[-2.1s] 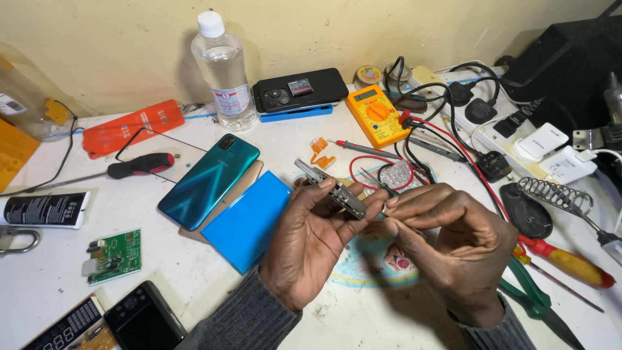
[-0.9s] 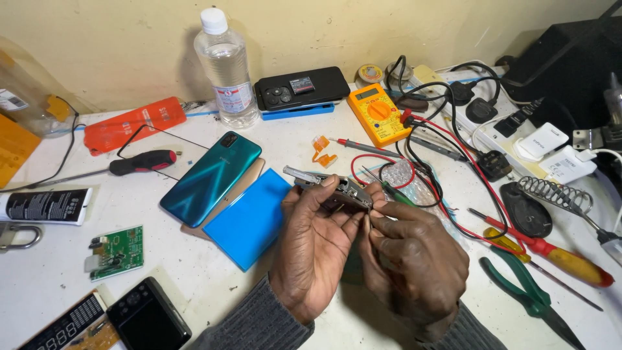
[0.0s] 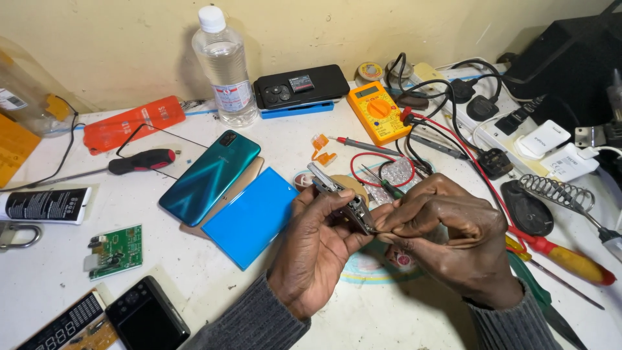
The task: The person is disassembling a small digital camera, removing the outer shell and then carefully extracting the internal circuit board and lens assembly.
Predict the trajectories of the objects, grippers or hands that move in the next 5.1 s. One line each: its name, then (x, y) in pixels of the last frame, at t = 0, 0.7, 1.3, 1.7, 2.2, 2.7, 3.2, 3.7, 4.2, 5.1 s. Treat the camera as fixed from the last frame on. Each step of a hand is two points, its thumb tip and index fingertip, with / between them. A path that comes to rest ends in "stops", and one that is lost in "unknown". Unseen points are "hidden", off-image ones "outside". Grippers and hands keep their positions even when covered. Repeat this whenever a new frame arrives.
compact digital camera body with lens and circuit board: (343, 199) (338, 187) (342, 186) (344, 187) (340, 188) (360, 201) (360, 201) (364, 200) (382, 218) (386, 226)
silver camera front shell: (338, 202) (334, 189) (338, 188) (340, 190) (335, 190) (351, 202) (351, 202) (354, 202) (372, 216) (376, 227)
thin metal precision screwdriver: (389, 234) (390, 227) (395, 225) (392, 219) (411, 216) (430, 210) (403, 214) (431, 224) (420, 200) (425, 209)
left hand: (349, 195)/(326, 189) (349, 192)/(322, 159) (352, 194)/(327, 152) (362, 202)/(326, 160) (362, 205)/(320, 153) (384, 231)/(353, 151) (377, 233)/(357, 151) (383, 238)/(368, 156) (393, 250)/(390, 171) (395, 260)/(398, 178)
right hand: (383, 237)/(400, 240) (372, 231)/(396, 244) (374, 226)/(402, 243) (376, 215)/(387, 236) (396, 212)/(418, 227) (408, 205)/(435, 212) (401, 221)/(421, 230) (418, 228)/(436, 223) (411, 205)/(422, 193) (409, 217)/(427, 214)

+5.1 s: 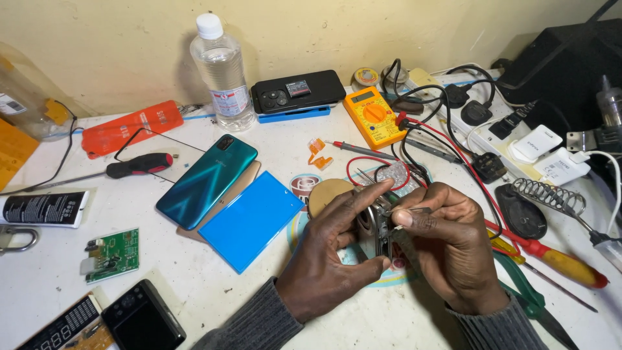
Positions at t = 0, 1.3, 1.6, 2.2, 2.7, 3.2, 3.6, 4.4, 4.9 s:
compact digital camera body with lens and circuit board: (379, 227) (368, 209) (364, 204) (354, 202) (359, 206) (349, 205) (352, 210) (339, 201) (336, 198)
silver camera front shell: (369, 228) (359, 213) (356, 208) (348, 206) (355, 208) (348, 205) (351, 206) (342, 193) (342, 192)
thin metal precision screwdriver: (418, 211) (427, 200) (420, 195) (408, 213) (404, 219) (425, 194) (380, 188) (374, 207) (380, 219)
left hand: (388, 261)/(391, 181) (375, 249)/(356, 170) (366, 242)/(352, 168) (357, 229)/(343, 163) (363, 235)/(351, 164) (360, 232)/(352, 164) (358, 230)/(350, 186) (339, 197)/(343, 177) (322, 185)/(329, 155)
right hand: (403, 219)/(420, 217) (405, 208)/(434, 179) (412, 197)/(409, 171) (392, 214)/(400, 214) (387, 212)/(397, 218) (427, 196)/(438, 203) (394, 198)/(383, 183) (364, 212)/(350, 201) (350, 223)/(354, 210)

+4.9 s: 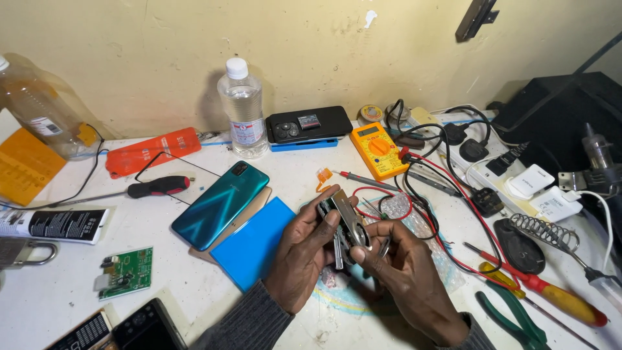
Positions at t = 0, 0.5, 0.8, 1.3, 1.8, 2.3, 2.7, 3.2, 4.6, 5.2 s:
silver camera front shell: (350, 220) (336, 230) (331, 228) (347, 231) (344, 229) (341, 228) (340, 228) (340, 231) stops
thin metal precision screwdriver: (385, 247) (394, 243) (399, 244) (408, 230) (402, 247) (392, 255) (392, 254) (395, 252) (390, 250) (397, 255)
left hand: (333, 213)/(338, 184) (322, 209)/(321, 195) (367, 267)/(326, 193) (370, 270)/(347, 193) (376, 263)/(335, 188) (375, 261)/(331, 189) (369, 259)/(324, 189) (367, 258)/(327, 198) (372, 257)/(327, 210) (367, 259)/(320, 205)
right hand: (357, 250)/(360, 237) (392, 243)/(380, 217) (393, 236)/(397, 201) (401, 228)/(403, 224) (400, 246)/(414, 254) (390, 255)/(407, 261) (388, 255)/(409, 266) (392, 253)/(410, 268) (387, 254)/(409, 267) (385, 254)/(406, 267)

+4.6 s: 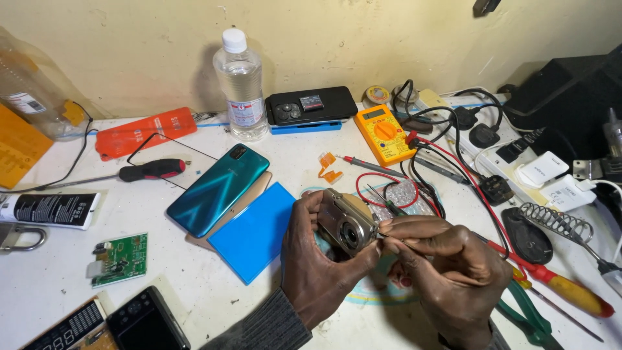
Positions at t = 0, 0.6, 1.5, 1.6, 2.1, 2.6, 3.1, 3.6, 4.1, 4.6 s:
compact digital camera body with lens and circuit board: (347, 223) (344, 220) (347, 222) (350, 223) (345, 220) (353, 222) (358, 227) (358, 230) (360, 231) (367, 234)
silver camera front shell: (343, 225) (340, 222) (343, 224) (346, 225) (341, 222) (347, 224) (350, 230) (352, 232) (352, 233) (356, 237)
thin metal precision screwdriver: (398, 241) (405, 246) (402, 245) (405, 247) (400, 244) (408, 231) (405, 233) (407, 239) (409, 233) hidden
left hand: (376, 247)/(329, 197) (371, 249)/(322, 192) (373, 252)/(324, 184) (373, 253)/(332, 185) (374, 247)/(331, 182) (381, 255)/(338, 182) (375, 259)/(341, 187) (373, 259)/(345, 189) (384, 263)/(346, 189) (390, 268)/(349, 190)
right hand: (394, 245)/(417, 259) (391, 246)/(415, 260) (395, 246)/(419, 248) (397, 250)/(419, 251) (392, 250)/(415, 258) (390, 230)/(403, 198) (392, 236)/(410, 233) (388, 238)/(408, 246) (398, 235)/(413, 236) (387, 215)/(357, 231)

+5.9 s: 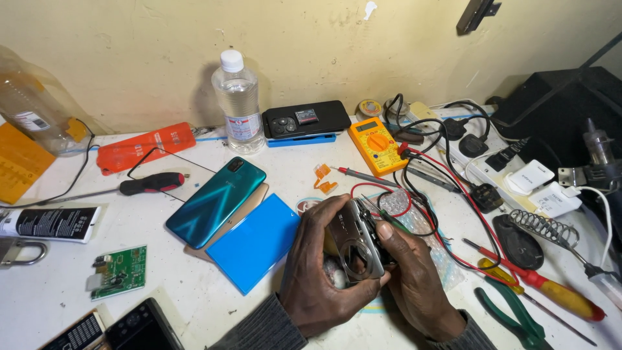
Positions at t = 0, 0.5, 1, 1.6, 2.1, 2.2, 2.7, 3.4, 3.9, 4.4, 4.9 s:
compact digital camera body with lens and circuit board: (369, 235) (373, 236) (367, 232) (362, 234) (360, 245) (361, 245) (363, 242) (355, 232) (352, 222) (345, 224) (344, 226)
silver camera front shell: (351, 242) (352, 243) (352, 239) (349, 233) (349, 247) (350, 246) (352, 242) (346, 232) (343, 226) (339, 228) (339, 230)
thin metal precision screwdriver: hidden hidden hidden hidden hidden hidden hidden hidden (413, 226) (409, 230) (400, 243)
left hand: (384, 276)/(343, 197) (390, 275)/(346, 196) (389, 271)/(348, 190) (373, 251)/(355, 199) (370, 272)/(358, 209) (370, 271)/(358, 205) (371, 264)/(358, 196) (367, 242)/(354, 212) (368, 249)/(344, 202) (361, 246)/(341, 198) (353, 240)/(340, 200)
right hand: (380, 223)/(353, 236) (379, 223)/(352, 232) (372, 229)/(350, 234) (366, 236)/(355, 242) (362, 246)/(361, 244) (363, 243)/(362, 244) (368, 239)/(363, 233) (371, 236)/(354, 214) (401, 230)/(407, 209) (404, 232)/(412, 231) (389, 242)/(400, 244)

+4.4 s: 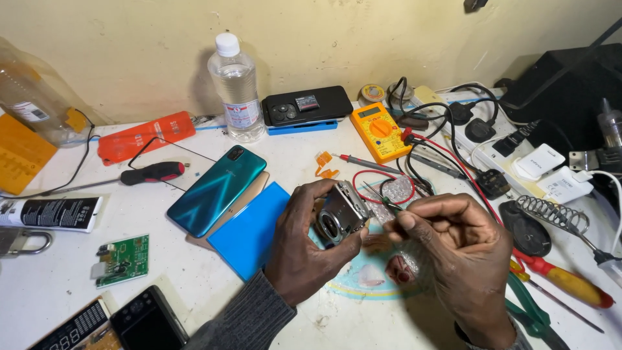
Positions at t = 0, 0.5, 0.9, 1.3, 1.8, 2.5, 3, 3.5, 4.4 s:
compact digital camera body with lens and circuit board: (344, 211) (343, 213) (346, 215) (346, 219) (351, 217) (356, 223) (359, 218) stops
silver camera front shell: (338, 215) (338, 217) (341, 217) (341, 221) (347, 216) (322, 186) (271, 176) (258, 195) (265, 239)
thin metal precision screwdriver: (410, 217) (401, 230) (402, 230) (403, 233) (378, 203) (354, 198) (336, 193) stops
left hand: (361, 233)/(340, 185) (353, 227)/(339, 186) (355, 232)/(341, 187) (366, 233)/(348, 189) (361, 237)/(345, 189) (348, 205)/(339, 173) (270, 153)/(293, 161) (258, 181)/(262, 181) (278, 191)/(273, 196)
right hand: (405, 219)/(413, 217) (389, 229)/(400, 231) (386, 227)/(395, 233) (381, 233)/(397, 234) (366, 245)/(356, 211) (364, 242)/(360, 208) (367, 237)/(362, 202) (365, 233)/(356, 204) (367, 235)/(368, 204)

